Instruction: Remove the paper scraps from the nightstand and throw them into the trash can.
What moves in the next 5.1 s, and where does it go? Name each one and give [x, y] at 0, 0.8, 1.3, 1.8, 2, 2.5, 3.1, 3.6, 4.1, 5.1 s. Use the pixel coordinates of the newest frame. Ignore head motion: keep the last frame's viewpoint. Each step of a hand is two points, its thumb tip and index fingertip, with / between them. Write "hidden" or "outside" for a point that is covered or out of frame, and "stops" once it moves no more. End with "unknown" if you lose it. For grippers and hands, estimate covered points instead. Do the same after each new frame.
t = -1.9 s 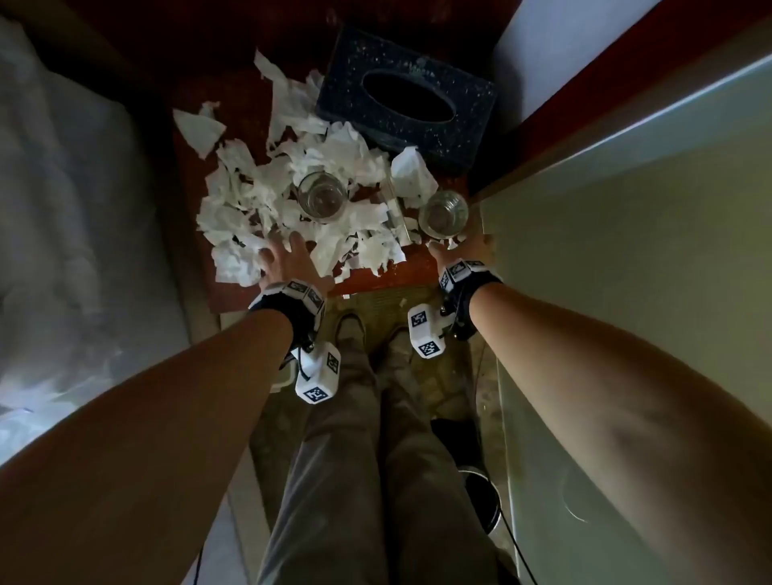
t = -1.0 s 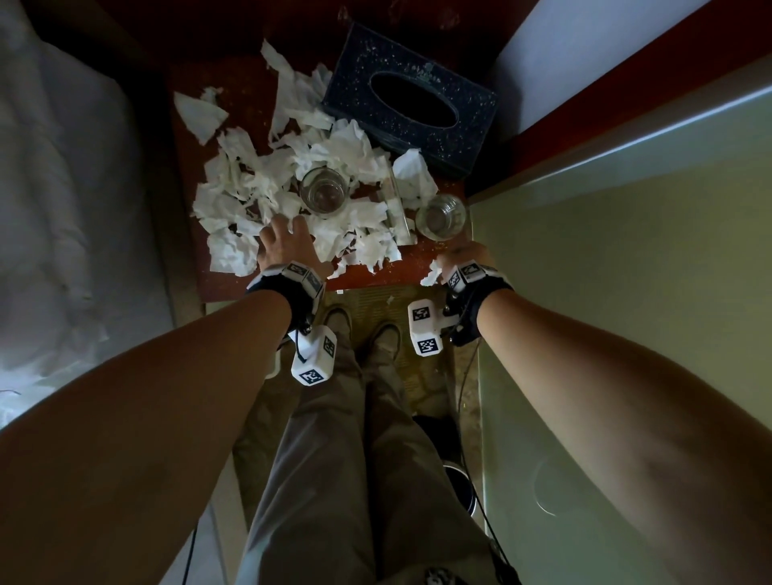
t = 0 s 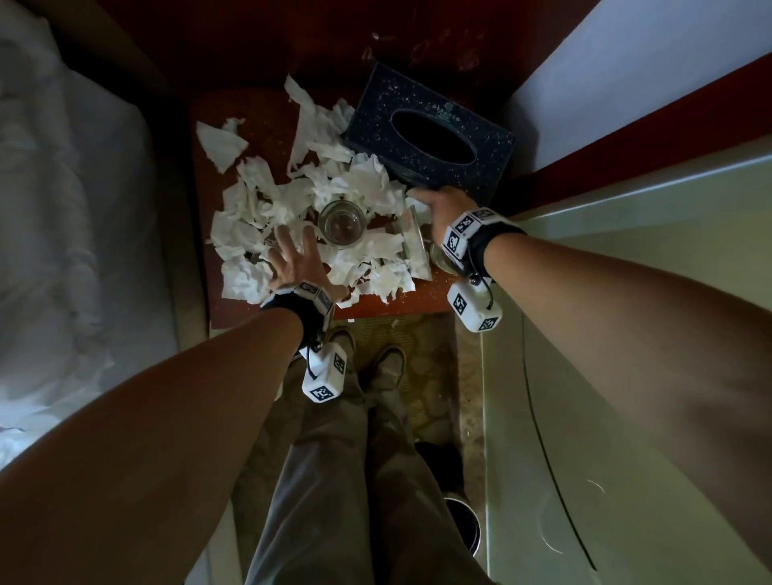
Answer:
large wad of white paper scraps: [262, 207] [261, 207] [243, 195] [251, 188] [261, 186] [291, 181] [320, 136] [628, 394] outside outside
crumpled bunch of white paper scraps: [419, 205] [415, 196] [386, 163] [362, 186] [367, 180] [371, 155] [423, 158] [639, 412] outside outside
left hand: [344, 294]/[310, 230] [310, 276]/[308, 220] [294, 243]/[283, 182] [284, 237]/[299, 193] [285, 233]/[299, 193] [276, 201]/[279, 173] [305, 177]/[298, 111] [610, 469]/[622, 353] outside outside
right hand: [444, 225]/[411, 189] [426, 209]/[408, 198] [391, 177]/[370, 152] [380, 187]/[348, 176] [378, 171]/[355, 155] [375, 151]/[365, 129] [435, 171]/[421, 125] [702, 476]/[681, 376] outside outside

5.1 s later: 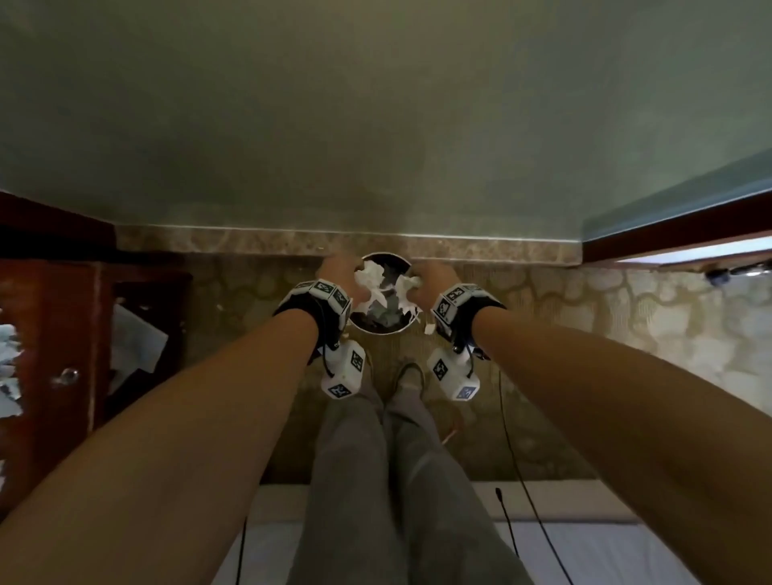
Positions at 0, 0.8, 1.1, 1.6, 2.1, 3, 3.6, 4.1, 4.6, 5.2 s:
paper scraps with a long strip: hidden hidden hidden hidden hidden hidden [68, 381] [68, 381] [68, 381] [87, 391]
left hand: [364, 292]/[358, 272] [386, 304]/[379, 283] [383, 302]/[375, 275] [358, 303]/[342, 265] [105, 320]/[42, 217] outside outside outside outside outside
right hand: [410, 293]/[405, 281] [394, 303]/[400, 278] [399, 300]/[401, 275] [391, 290]/[388, 274] [210, 291]/[207, 229] outside outside outside outside outside

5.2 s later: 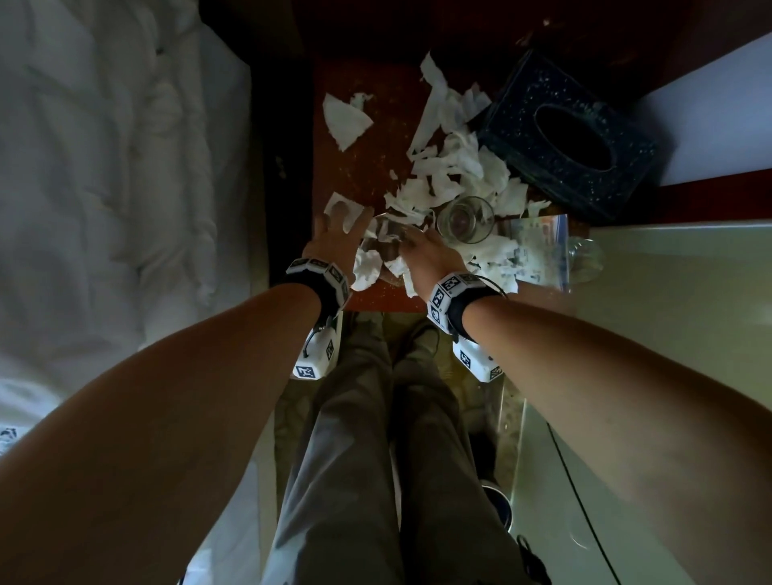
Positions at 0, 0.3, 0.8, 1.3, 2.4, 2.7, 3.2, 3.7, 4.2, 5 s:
small handful of white paper scraps: [358, 247] [365, 260] [368, 239] [401, 235] [403, 241] [397, 232] [423, 211] [525, 181] outside outside
paper scraps with a long strip: [399, 263] [399, 251] [404, 239] [463, 249] [450, 261] [457, 254] [478, 235] [545, 210] [697, 327] outside
left hand: [350, 278]/[365, 209] [350, 260]/[363, 205] [356, 234]/[358, 231] [403, 246]/[394, 226] [420, 256]/[398, 240] [405, 250]/[391, 228] [430, 239]/[425, 227] [549, 224]/[529, 209] outside outside
right hand: [424, 265]/[404, 245] [419, 259]/[403, 238] [428, 251]/[409, 238] [503, 246]/[493, 234] [477, 258]/[481, 247] [490, 254]/[497, 235] [547, 241]/[539, 251] [722, 221]/[686, 215] outside outside

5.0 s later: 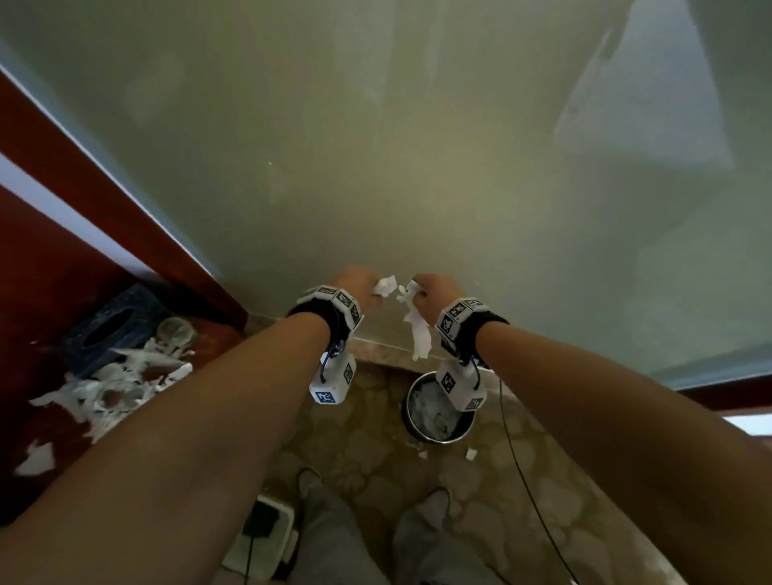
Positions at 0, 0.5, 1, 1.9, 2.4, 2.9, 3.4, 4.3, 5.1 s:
small handful of white paper scraps: [385, 286] [456, 343] [450, 383] hidden hidden hidden hidden hidden hidden
paper scraps with a long strip: [416, 320] [479, 382] [460, 402] hidden hidden hidden hidden hidden hidden
left hand: [378, 296]/[368, 297] [457, 345]/[445, 349] [445, 388]/[443, 385] [445, 414]/[443, 386] [441, 398]/[429, 373] [312, 371]/[292, 330] [74, 433]/[55, 394] [74, 424]/[63, 424] [178, 410]/[156, 402]
right hand: [422, 292]/[414, 293] [491, 362]/[485, 361] [471, 390]/[466, 391] [458, 415]/[464, 399] [457, 400]/[457, 382] [352, 365]/[349, 343] [162, 385]/[158, 359] [159, 356]/[157, 353] [189, 348]/[178, 351]

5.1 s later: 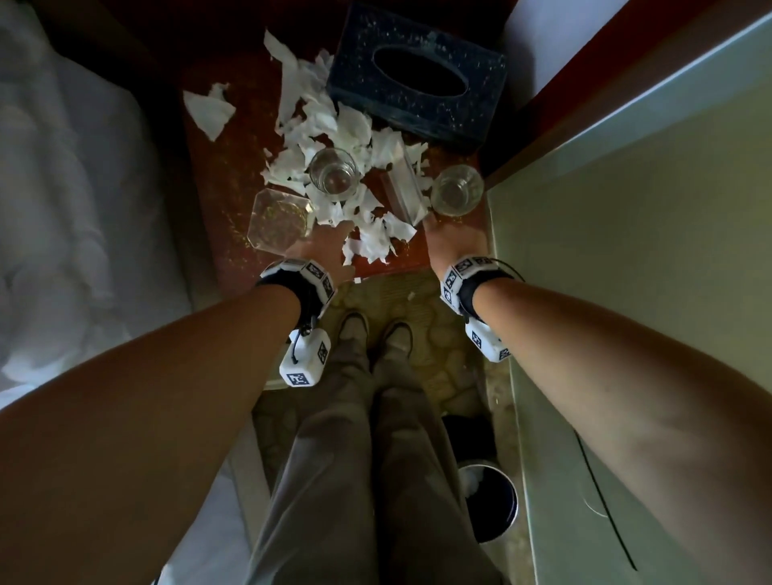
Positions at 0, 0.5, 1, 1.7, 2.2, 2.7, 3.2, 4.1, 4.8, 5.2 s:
handful of torn white tissue: [328, 209] [328, 209] [328, 209] [325, 210] [340, 223] [344, 224] [346, 221] [306, 189] [235, 129] [221, 98]
handful of torn white tissue: [380, 235] [380, 235] [380, 235] [378, 239] [369, 239] [372, 224] [361, 221] [366, 196] [317, 83] [276, 54]
left hand: [354, 270]/[349, 224] [352, 268]/[354, 216] [347, 267]/[343, 223] [336, 274]/[348, 227] [344, 258]/[342, 243] [338, 245]/[333, 224] [346, 241]/[339, 210] [308, 200]/[300, 183] [244, 132]/[233, 124] [216, 120]/[206, 73]
right hand: [444, 234]/[429, 211] [436, 227]/[435, 221] [432, 243]/[434, 230] [388, 260]/[386, 227] [382, 249]/[380, 235] [388, 242]/[371, 200] [370, 228]/[363, 214] [363, 193]/[368, 195] [308, 98]/[310, 89] [289, 57]/[288, 41]

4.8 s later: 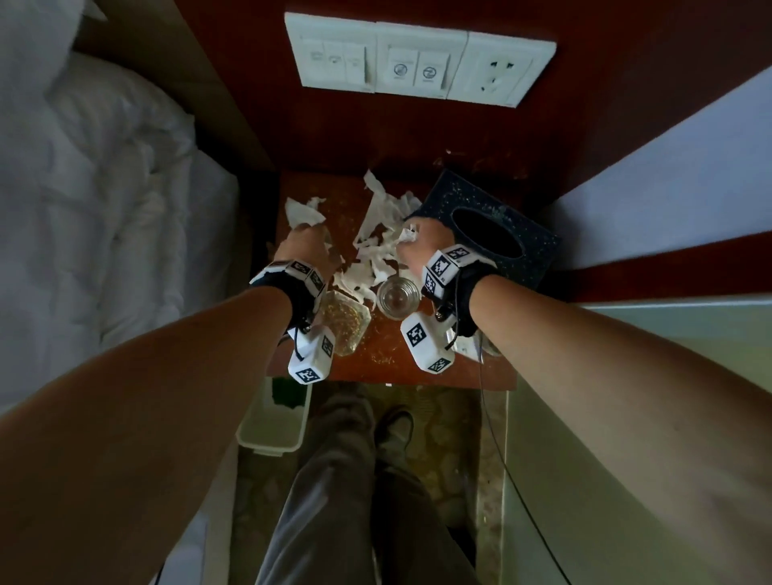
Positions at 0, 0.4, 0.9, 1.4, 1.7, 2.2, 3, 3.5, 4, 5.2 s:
handful of torn white tissue: [327, 245] [316, 209] [322, 219] [332, 218] [358, 233] [361, 245] [355, 218] [404, 251] [625, 433] outside
handful of torn white tissue: [408, 234] [374, 194] [369, 204] [380, 187] [387, 192] [390, 199] [397, 215] [469, 243] [684, 484] outside
left hand: [335, 252]/[327, 241] [309, 228]/[311, 189] [319, 217]/[318, 213] [333, 225]/[333, 223] [372, 254]/[361, 226] [356, 251]/[354, 238] [346, 226]/[345, 209] [394, 256]/[390, 244] [635, 511]/[583, 442] outside
right hand: [398, 244]/[399, 233] [384, 198]/[385, 184] [376, 204]/[379, 193] [381, 181]/[383, 185] [395, 200]/[393, 188] unknown

